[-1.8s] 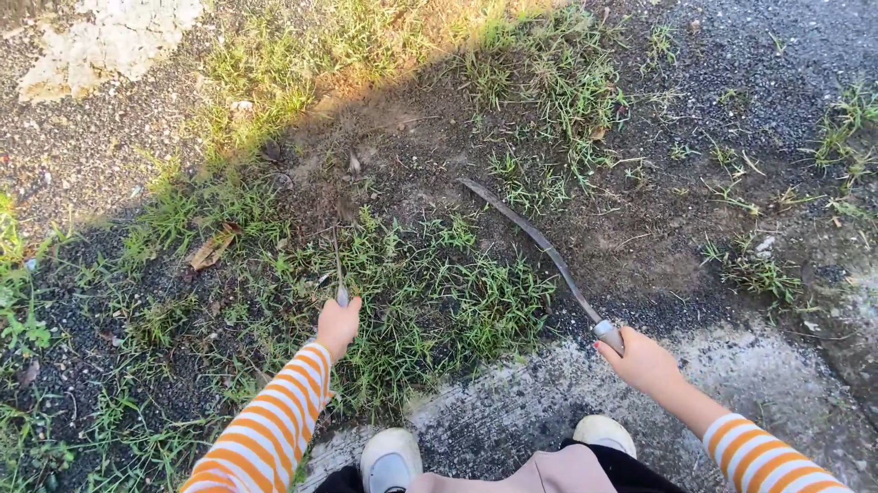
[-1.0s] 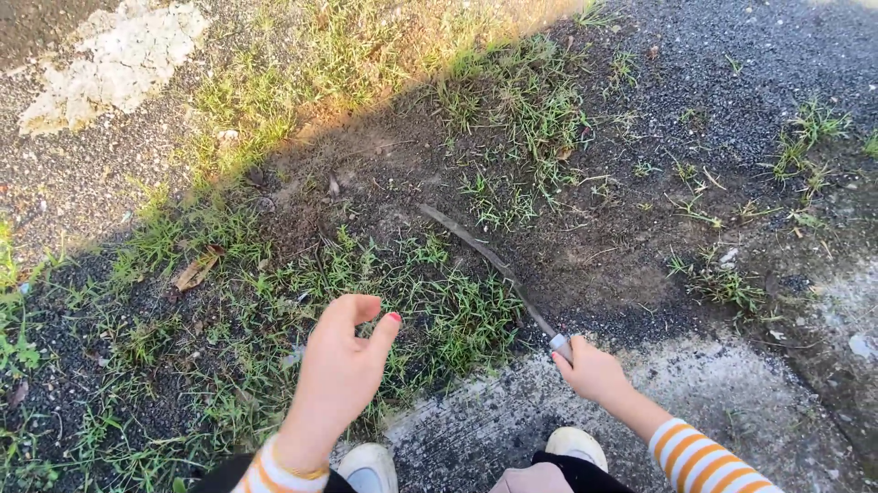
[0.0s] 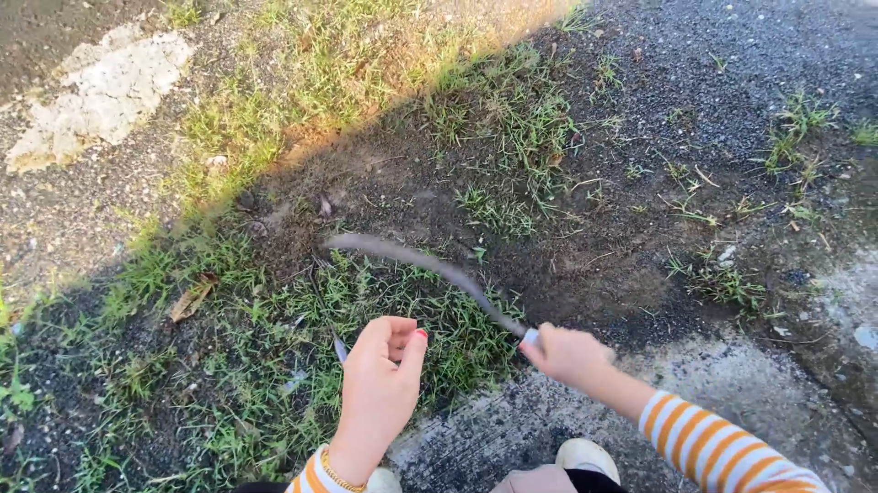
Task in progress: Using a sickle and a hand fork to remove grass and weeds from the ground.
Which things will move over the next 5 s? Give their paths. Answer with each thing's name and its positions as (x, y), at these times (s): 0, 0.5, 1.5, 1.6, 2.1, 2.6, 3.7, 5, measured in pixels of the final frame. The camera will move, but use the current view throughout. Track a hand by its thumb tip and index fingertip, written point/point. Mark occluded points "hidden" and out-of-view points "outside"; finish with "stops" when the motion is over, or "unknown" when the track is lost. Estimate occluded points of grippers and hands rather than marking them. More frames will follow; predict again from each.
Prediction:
curved sickle with wooden handle: (460, 278) (522, 244) (612, 140) (617, 159) (559, 256) (525, 272) (574, 258) (559, 235)
left hand: (420, 338)/(415, 331) (417, 334)/(415, 327) (421, 335)/(418, 328) (424, 334)/(420, 327) (432, 333)/(430, 326) (429, 333)/(429, 326) (412, 351)/(413, 340) (419, 361)/(418, 351)
right hand: (528, 343)/(552, 353) (559, 307)/(581, 318) (606, 236)/(614, 228) (603, 261)/(607, 248) (570, 342)/(570, 327) (560, 340)/(579, 350) (597, 317)/(616, 334) (541, 303)/(543, 301)

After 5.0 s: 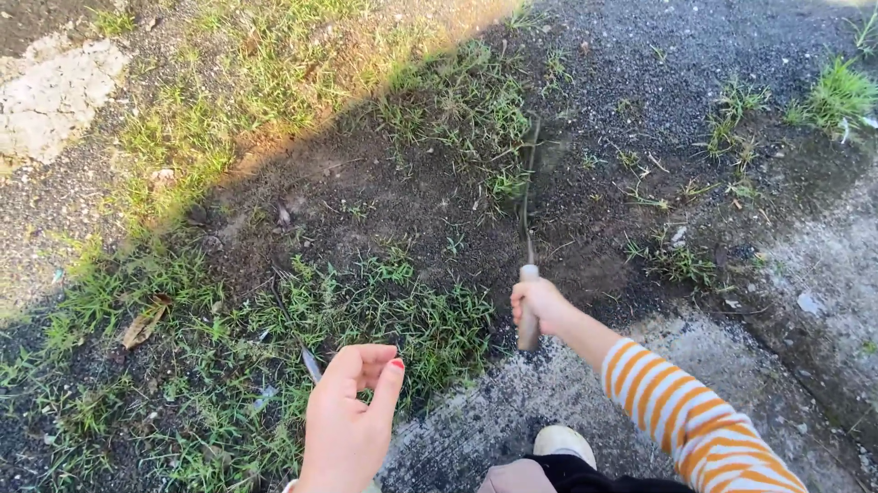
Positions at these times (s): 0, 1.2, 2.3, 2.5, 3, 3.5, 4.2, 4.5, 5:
curved sickle with wooden handle: (527, 230) (567, 168) (492, 139) (503, 146) (641, 73) (560, 54) (572, 75) (492, 153) (490, 241)
left hand: (394, 370)/(393, 359) (420, 338)/(419, 331) (395, 328)/(389, 323) (391, 316)/(385, 312) (436, 270)/(429, 263) (360, 307)/(351, 299) (379, 322)/(373, 314) (414, 317)/(408, 305) (460, 332)/(459, 321)
right hand: (515, 298)/(517, 296) (560, 214)/(563, 212) (505, 190)/(501, 189) (519, 195)/(521, 191) (607, 130)/(611, 130) (537, 137)/(545, 128) (531, 135)/(536, 131) (521, 225)/(517, 215) (510, 325)/(505, 310)

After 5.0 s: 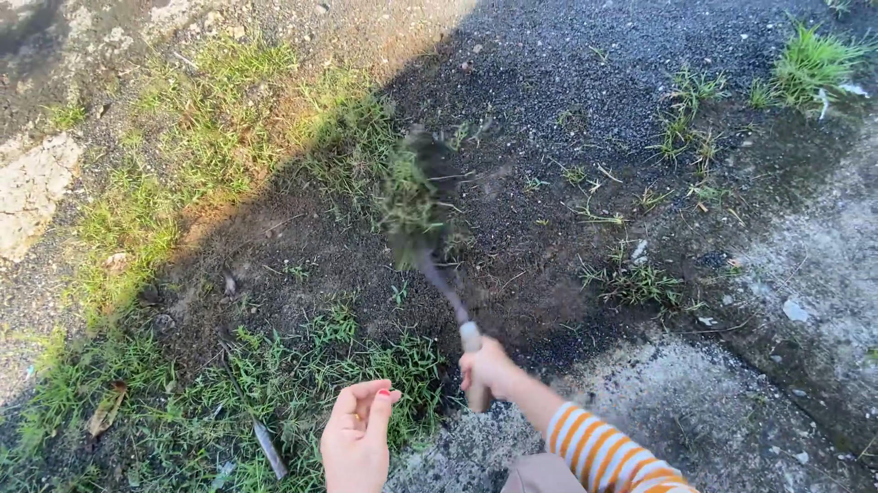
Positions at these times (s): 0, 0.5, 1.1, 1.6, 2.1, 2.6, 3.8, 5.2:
curved sickle with wooden handle: (439, 279) (502, 307) (621, 258) (544, 304) (496, 315) (453, 353) (447, 356) (639, 293)
left hand: (384, 402)/(385, 388) (391, 417)/(395, 405) (365, 420)/(372, 411) (370, 415)/(377, 406) (376, 412)/(383, 402) (371, 405)/(378, 397) (377, 410)/(384, 400) (407, 457)/(413, 451)
right hand: (467, 369)/(463, 351) (506, 399)/(506, 381) (558, 365)/(573, 352) (552, 399)/(555, 393) (524, 412)/(524, 399) (491, 460)/(490, 453) (492, 465)/(490, 457) (536, 412)/(540, 404)

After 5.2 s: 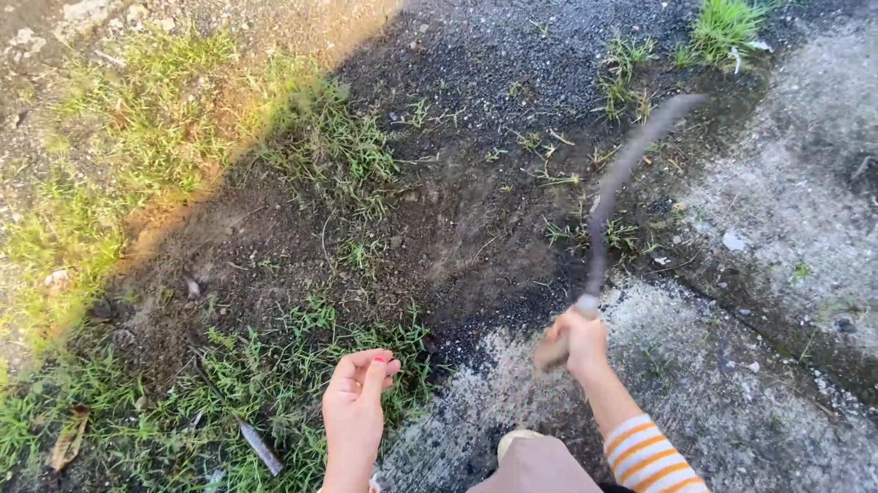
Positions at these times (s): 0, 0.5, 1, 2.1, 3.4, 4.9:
curved sickle with wooden handle: (598, 230) (580, 244) (472, 277) (521, 226) (530, 228) (522, 226)
left hand: (409, 411)/(415, 405) (419, 339)/(422, 334) (487, 351)/(474, 337) (491, 342)/(481, 326) (508, 342)/(490, 324) (482, 327)/(472, 317)
right hand: (522, 356)/(525, 348) (564, 330)/(563, 325) (515, 371)/(513, 363) (514, 297)/(514, 300) (532, 300)/(533, 303) (535, 306)/(537, 301)

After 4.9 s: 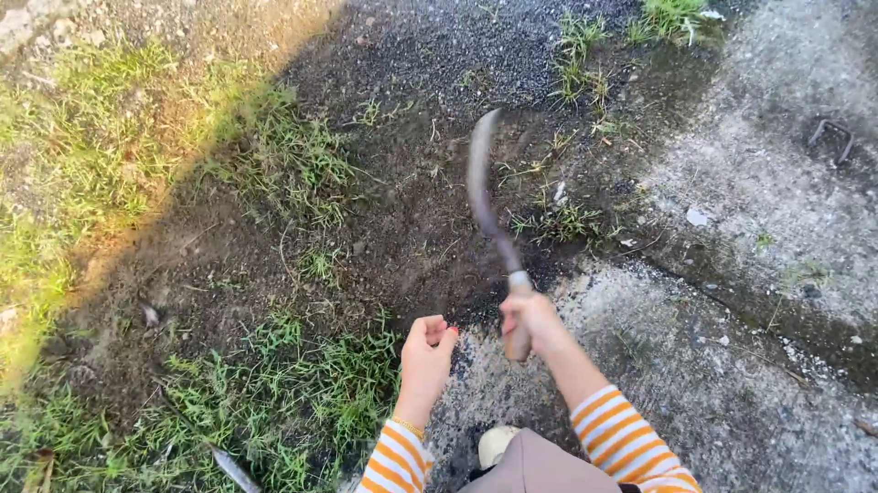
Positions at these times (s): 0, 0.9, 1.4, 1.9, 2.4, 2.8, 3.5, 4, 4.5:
curved sickle with wooden handle: (490, 227) (624, 198) (672, 187) (633, 206) (515, 236) (534, 229) (468, 250) (509, 272) (530, 267)
left hand: (452, 334)/(442, 324) (435, 343)/(428, 334) (440, 339)/(433, 328) (471, 323)/(465, 313) (479, 314)/(472, 303) (487, 311)/(482, 301) (470, 317)/(465, 306) (476, 328)/(469, 319) (502, 377)/(496, 366)
right hand: (506, 308)/(508, 302) (566, 284)/(568, 279) (608, 283)/(615, 278) (586, 286)/(588, 279) (519, 328)/(520, 316) (519, 308)/(516, 306) (497, 342)/(497, 338) (515, 368)/(520, 373) (542, 357)/(542, 353)

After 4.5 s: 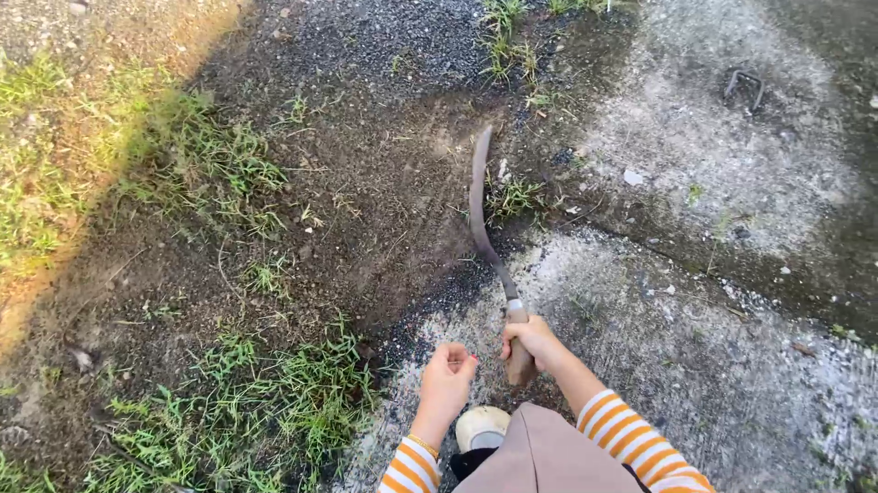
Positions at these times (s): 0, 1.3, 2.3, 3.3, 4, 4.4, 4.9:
curved sickle with wooden handle: (486, 248) (469, 262) stops
thin metal hand fork: (172, 483) (172, 483) (210, 468) (486, 265) (563, 237) (558, 233) (585, 272)
small tuft of weeds: (512, 199) (512, 199) (512, 199) (512, 199) (512, 199) (522, 201) (551, 229)
left hand: (471, 362)/(465, 353) (320, 391)/(316, 392) (260, 468)/(250, 479) (507, 353)/(457, 319) (495, 328)/(460, 298) (505, 324)/(474, 295) (485, 327)/(456, 299)
right hand: (508, 336)/(508, 332) (393, 340)/(393, 324) (330, 423)/(330, 410) (494, 302)/(490, 305) (580, 250)/(581, 275) (571, 250)/(574, 249) (602, 307)/(601, 317)

